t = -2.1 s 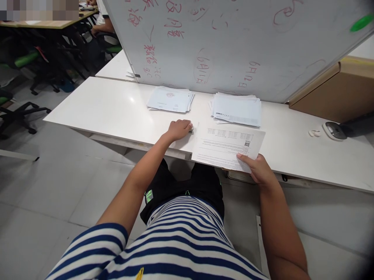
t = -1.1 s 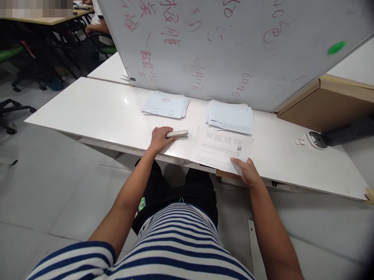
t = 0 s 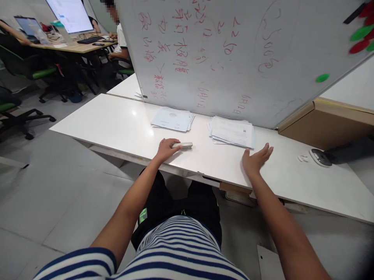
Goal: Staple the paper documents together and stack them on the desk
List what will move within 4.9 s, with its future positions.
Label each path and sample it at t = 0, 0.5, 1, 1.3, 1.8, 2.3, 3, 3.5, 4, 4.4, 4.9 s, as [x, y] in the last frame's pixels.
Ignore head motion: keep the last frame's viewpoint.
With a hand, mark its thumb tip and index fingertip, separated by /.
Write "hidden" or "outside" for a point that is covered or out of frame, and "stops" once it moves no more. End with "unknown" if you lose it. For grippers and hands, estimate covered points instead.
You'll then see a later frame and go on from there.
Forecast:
pale blue document with red stamp: [172, 119] [172, 119] [172, 119] [172, 118] [172, 118] [172, 109] [209, 172] [206, 179] [204, 178] [204, 180] [206, 182]
left hand: [181, 146]/[180, 144] [179, 133]/[179, 125] [177, 128]/[177, 127] [177, 129]/[178, 127] [177, 128]/[178, 127] [163, 116]/[165, 120] [211, 196]/[206, 194] [176, 171]/[175, 168] [182, 176]/[180, 177] [184, 179]/[185, 179] [187, 183]/[186, 182]
right hand: [246, 151]/[266, 144] [242, 152]/[258, 143] [242, 153]/[255, 145] [242, 152]/[254, 145] [242, 152]/[252, 146] [244, 151]/[250, 144] [222, 186]/[218, 184] [224, 192]/[216, 186] [223, 187]/[218, 181] [223, 186]/[225, 186] [227, 186]/[225, 184]

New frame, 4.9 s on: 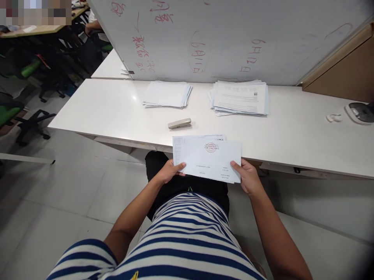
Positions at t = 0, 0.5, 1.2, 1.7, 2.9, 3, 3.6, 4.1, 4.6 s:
pale blue document with red stamp: [208, 159] [209, 165] [225, 143] [219, 135] [218, 154] [212, 155] [204, 153] stops
left hand: [188, 163]/[188, 161] [190, 169]/[191, 169] [199, 142]/[199, 139] [201, 140]/[201, 134] [182, 120]/[186, 118] [182, 122]/[188, 120] [192, 114]/[194, 114] [192, 116]/[194, 112] [192, 117]/[194, 116]
right hand: [231, 161]/[230, 159] [226, 167]/[223, 162] [238, 147]/[237, 143] [229, 144]/[231, 140] [227, 158]/[227, 152] [222, 160]/[221, 153] [213, 159]/[213, 154] [209, 156]/[210, 152] [209, 156]/[210, 152]

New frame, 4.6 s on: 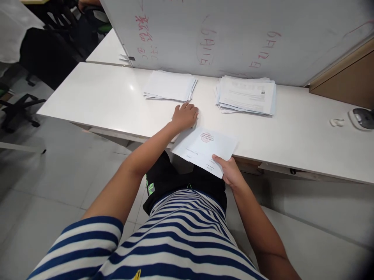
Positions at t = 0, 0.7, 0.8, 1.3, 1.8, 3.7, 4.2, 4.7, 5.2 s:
pale blue document with red stamp: [205, 149] [203, 150] [203, 150] [203, 149] [207, 151] [248, 97] stops
left hand: [195, 114]/[197, 113] [197, 111]/[198, 112] [195, 105]/[195, 107] [157, 116]/[153, 109] unknown
right hand: [212, 155]/[212, 150] [211, 155]/[211, 150] [211, 155]/[211, 150] [211, 155]/[211, 150] [216, 156]/[216, 150] [257, 101]/[262, 101] [255, 105]/[283, 88] [239, 124]/[258, 113] [241, 123]/[258, 111]

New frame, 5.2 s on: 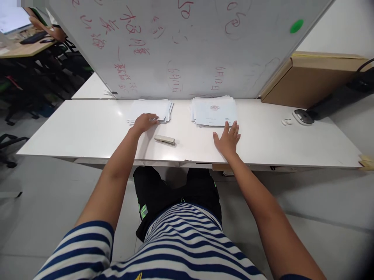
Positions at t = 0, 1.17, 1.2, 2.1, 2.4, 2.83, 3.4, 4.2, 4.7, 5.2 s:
document with blank white cover: [150, 110] [165, 103] [167, 105] [198, 161] [198, 163] [205, 172] [208, 157] [199, 148] [198, 149] [197, 145]
left hand: [158, 122]/[158, 118] [157, 112]/[156, 115] [159, 113]/[158, 115] [187, 173]/[194, 165] [178, 171]/[189, 162] [186, 185]/[186, 172] [182, 162]/[181, 158] [169, 147]/[170, 150] [170, 148]/[171, 148] [172, 148]/[173, 147]
right hand: [215, 133]/[227, 122] [213, 133]/[218, 123] [212, 134]/[215, 124] [213, 174]/[214, 182] [214, 173]/[213, 180] [217, 174]/[216, 172] [219, 164]/[221, 162] [219, 148]/[220, 143] stops

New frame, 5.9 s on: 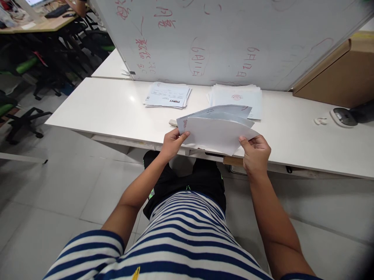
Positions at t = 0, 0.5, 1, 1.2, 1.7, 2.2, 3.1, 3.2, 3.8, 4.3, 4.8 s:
beige stapler: [174, 123] [174, 123] [174, 123] [174, 123] [174, 123] [174, 123] [179, 125] stops
document with blank white cover: [216, 133] [214, 137] [213, 126] [213, 131] [211, 134] [215, 134] [210, 149] [210, 150] [208, 150] [205, 150] [204, 149]
left hand: [188, 132]/[189, 130] [188, 130]/[189, 127] [184, 127]/[186, 128] [188, 132]/[189, 127] [195, 135]/[194, 130] [197, 135]/[197, 136] [187, 128]/[192, 121] [186, 130]/[191, 122] [184, 131]/[189, 124] stops
right hand: [239, 136]/[244, 135] [234, 132]/[236, 129] [232, 131]/[234, 127] [230, 133]/[238, 123] [223, 138]/[225, 135] [225, 141]/[226, 141] [221, 156]/[220, 156] [220, 156]/[219, 156] [218, 154]/[217, 155] [215, 153]/[215, 154] [214, 153]/[214, 154]

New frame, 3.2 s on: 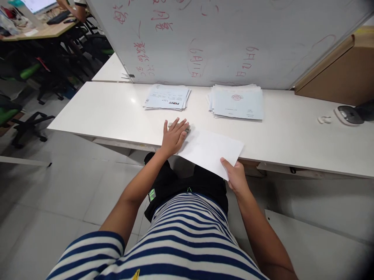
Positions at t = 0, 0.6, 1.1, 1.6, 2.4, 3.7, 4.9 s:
document with blank white cover: [210, 152] [208, 151] [206, 151] [204, 151] [206, 152] [224, 147] [234, 102]
left hand: [186, 132]/[190, 123] [184, 133]/[188, 126] [184, 133]/[189, 126] [185, 133]/[190, 128] [180, 125]/[182, 117] [178, 131]/[176, 120] [178, 131]/[176, 122]
right hand: [221, 158]/[220, 158] [219, 156]/[218, 157] [215, 155]/[215, 156] [215, 155]/[214, 155] [217, 156]/[217, 156] [236, 154]/[237, 152] [250, 106]/[252, 102]

